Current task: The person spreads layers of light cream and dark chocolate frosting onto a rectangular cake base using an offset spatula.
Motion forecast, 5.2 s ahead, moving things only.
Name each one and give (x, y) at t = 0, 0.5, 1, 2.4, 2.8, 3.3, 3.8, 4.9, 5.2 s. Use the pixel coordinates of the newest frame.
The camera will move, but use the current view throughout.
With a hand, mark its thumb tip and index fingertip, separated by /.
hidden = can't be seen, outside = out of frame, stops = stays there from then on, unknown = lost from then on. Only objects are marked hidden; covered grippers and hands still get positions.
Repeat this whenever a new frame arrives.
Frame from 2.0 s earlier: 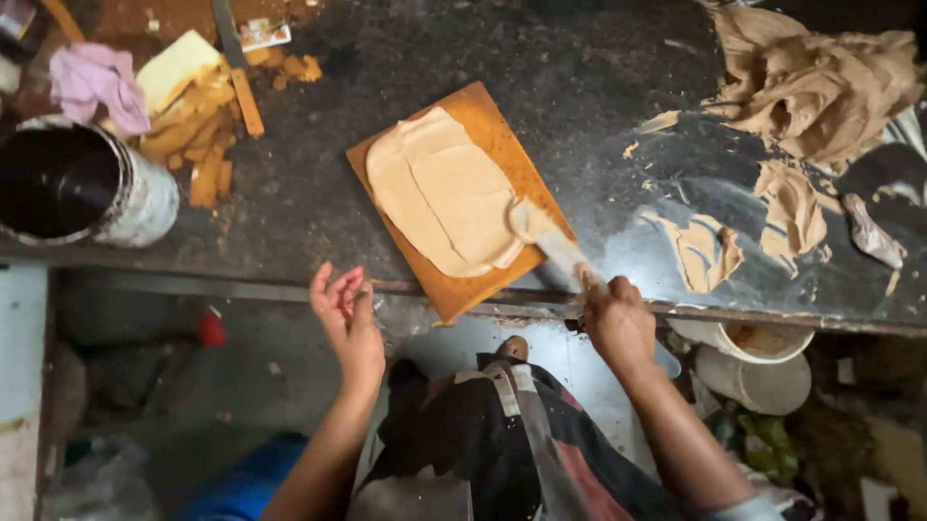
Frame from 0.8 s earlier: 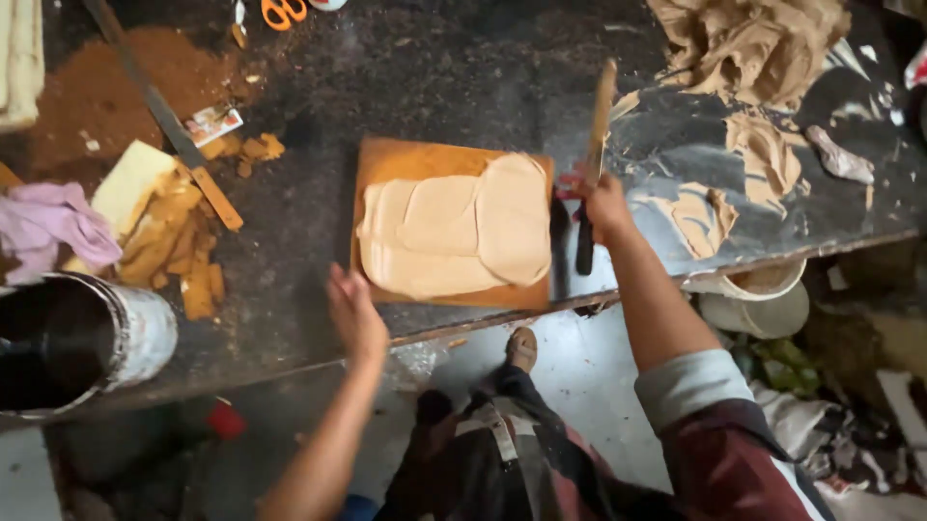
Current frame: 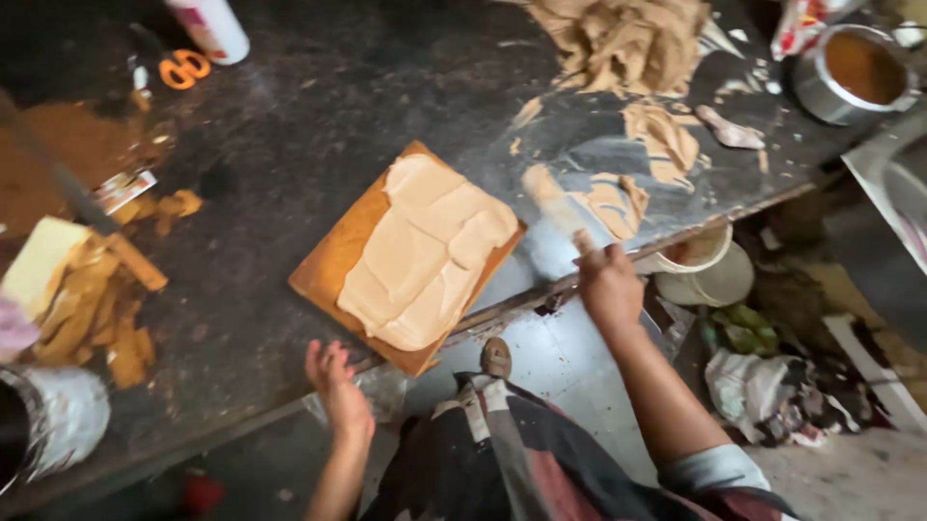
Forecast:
rectangular frosted cake: (408, 258) (408, 258) (408, 258) (409, 253) (388, 249) stops
black-handled offset spatula: (577, 232) (653, 230) (536, 255) (548, 229) (529, 152) (589, 255) (697, 214) (660, 185) (574, 255)
left hand: (332, 352)/(316, 343) (324, 353)/(300, 349) (331, 362)/(307, 357) (289, 247)/(285, 234) (335, 359)/(312, 358) (458, 238)/(418, 211) (464, 248)/(438, 221) (409, 276)/(381, 245) (442, 302)/(440, 285)
right hand: (585, 269)/(581, 248) (663, 256)/(657, 259) (573, 281)/(555, 254) (526, 249)/(529, 243) (523, 175)/(520, 179) (605, 289)/(595, 257) (691, 236)/(687, 231) (640, 220)/(641, 210) (589, 261)/(580, 255)

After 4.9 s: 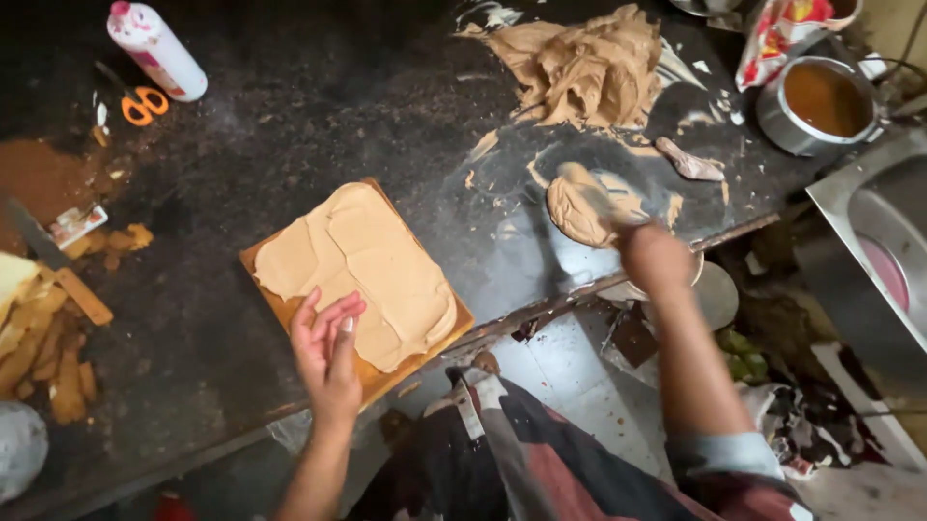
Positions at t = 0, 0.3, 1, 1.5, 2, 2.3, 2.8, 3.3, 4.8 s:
rectangular frosted cake: (356, 287) (356, 287) (356, 287) (356, 287) (356, 287) (356, 287) (356, 287) (333, 284) (388, 282)
black-handled offset spatula: (623, 220) (538, 291) (551, 426) (538, 277) (682, 314) (446, 313) (629, 266) (571, 297) (513, 274)
left hand: (348, 326)/(321, 294) (389, 348)/(391, 328) (556, 468)/(561, 419) (561, 368)/(534, 350) (590, 413)/(546, 399) (470, 402)/(454, 386) (529, 352)/(508, 321) (299, 388)/(290, 380) (259, 288)/(257, 272)
right hand: (604, 255)/(606, 244) (552, 297)/(544, 291) (685, 202)/(685, 183) (550, 289)/(547, 294) (813, 221)/(803, 203) (631, 255)/(628, 244) (624, 272)/(617, 260) (577, 291)/(561, 290) (507, 272)/(504, 258)

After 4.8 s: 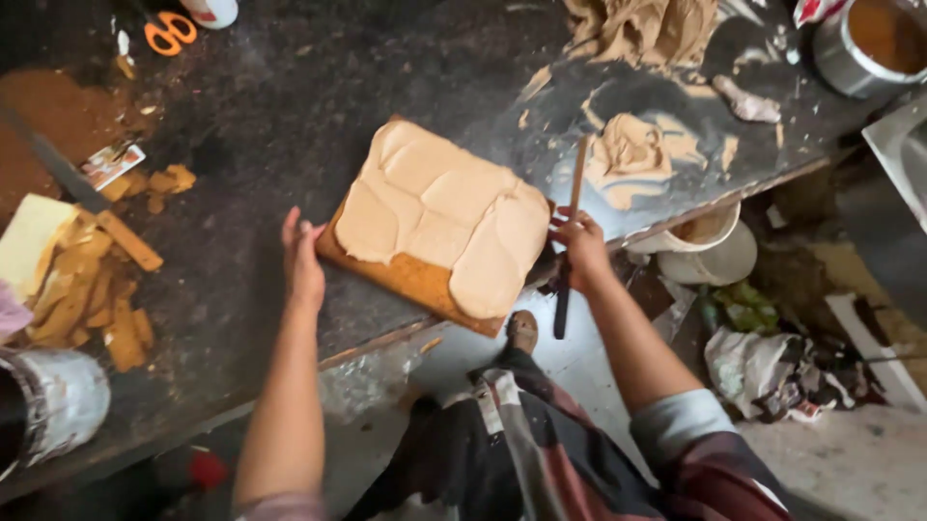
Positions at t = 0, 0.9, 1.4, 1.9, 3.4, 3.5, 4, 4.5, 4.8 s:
rectangular frosted cake: (437, 226) (449, 212) (436, 225) (436, 225) (428, 218) (431, 219) (400, 183) (383, 196) (385, 187)
black-handled offset spatula: (571, 224) (637, 216) (559, 252) (485, 290) (562, 147) (547, 96) (557, 160) (654, 208) (576, 240)
left hand: (304, 225)/(298, 207) (439, 329)/(371, 323) (425, 354)/(350, 319) (408, 365)/(345, 315) (444, 362)/(442, 337) (439, 351)/(433, 328) (277, 224)/(286, 203) (409, 311)/(330, 287) (411, 305)/(336, 275)
right hand: (565, 222)/(561, 207) (657, 224)/(647, 230) (562, 275)/(561, 264) (506, 307)/(508, 298) (565, 165)/(570, 161) (551, 110)/(546, 90) (563, 161)/(546, 155) (657, 220)/(657, 216) (584, 261)/(580, 245)

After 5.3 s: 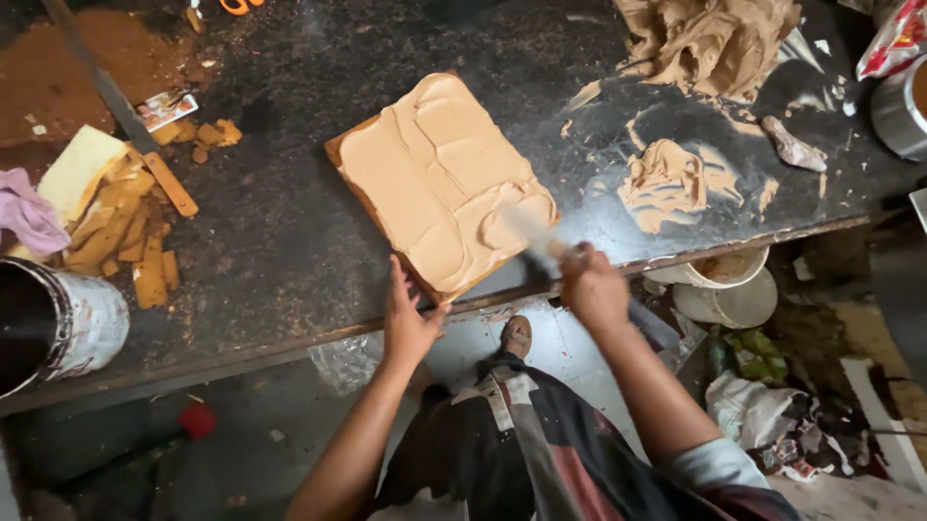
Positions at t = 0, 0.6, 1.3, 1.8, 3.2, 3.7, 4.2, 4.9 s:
rectangular frosted cake: (442, 185) (456, 186) (455, 179) (482, 206) (460, 154) (471, 201) (471, 201) (462, 194)
black-handled offset spatula: (556, 250) (499, 279) (591, 104) (569, 236) (578, 63) (595, 251) (559, 281) (594, 234)
left hand: (447, 308)/(391, 259) (393, 283)/(345, 243) (389, 307)/(362, 278) (481, 328)/(408, 289) (439, 309)/(408, 287) (444, 324)/(410, 303) (411, 324)/(382, 301) (340, 186)/(322, 162)
right hand: (571, 272)/(563, 258) (524, 300)/(514, 285) (581, 120)/(588, 119) (583, 241)/(576, 234) (561, 52)/(565, 49) (592, 270)/(596, 250) (566, 300)/(564, 297) (587, 230)/(585, 212)

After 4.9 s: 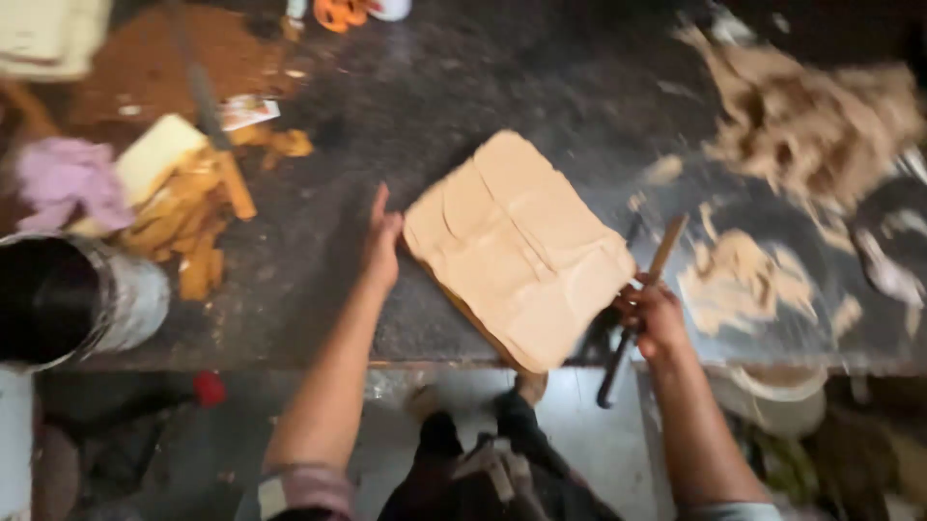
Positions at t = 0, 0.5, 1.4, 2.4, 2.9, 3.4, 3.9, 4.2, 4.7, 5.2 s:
black-handled offset spatula: (642, 301) (655, 216) (640, 284) (745, 443) (651, 278) (633, 279) (491, 375) (525, 302) (574, 294) (640, 253)
left hand: (393, 210)/(380, 182) (459, 344)/(398, 307) (467, 346)/(414, 295) (630, 473)/(604, 441) (611, 363)/(596, 351) (498, 386)/(491, 352) (465, 424)/(464, 395) (520, 430)/(531, 404) (517, 373)/(489, 373) (576, 398)/(571, 353)
right hand: (634, 296)/(636, 276) (664, 232)/(658, 195) (634, 314)/(646, 293) (809, 323)/(811, 303) (635, 313)/(645, 280) (633, 310)/(639, 301) (510, 406)/(504, 395) (526, 336)/(525, 333) (730, 319)/(739, 299) (635, 291)/(642, 272)

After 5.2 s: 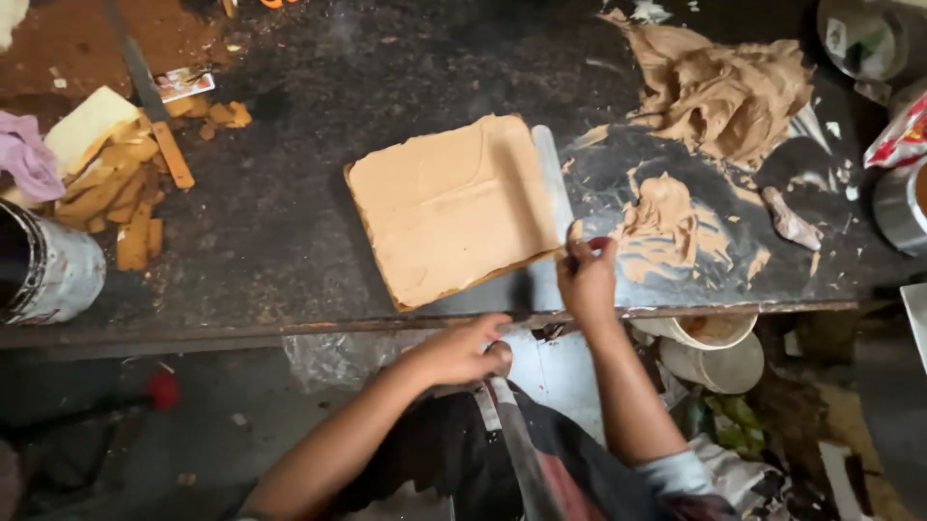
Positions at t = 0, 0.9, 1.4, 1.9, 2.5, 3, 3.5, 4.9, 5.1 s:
black-handled offset spatula: (566, 224) (423, 295) (622, 377) (542, 231) (545, 205) (533, 203) (461, 214) (540, 265) (560, 262)
left hand: (505, 358)/(503, 319) (422, 373)/(412, 331) (537, 401)/(537, 378) (500, 318)/(493, 316) (441, 358)/(447, 329) (436, 367)/(446, 336) (411, 376)/(424, 343) (482, 355)/(474, 359) (519, 341)/(512, 340)
right hand: (562, 260)/(568, 242) (448, 314)/(440, 302) (641, 276)/(639, 267) (551, 307)/(558, 256) (545, 244)/(551, 218) (533, 240)/(540, 211) (471, 251)/(470, 224) (690, 284)/(702, 269) (542, 304)/(565, 261)

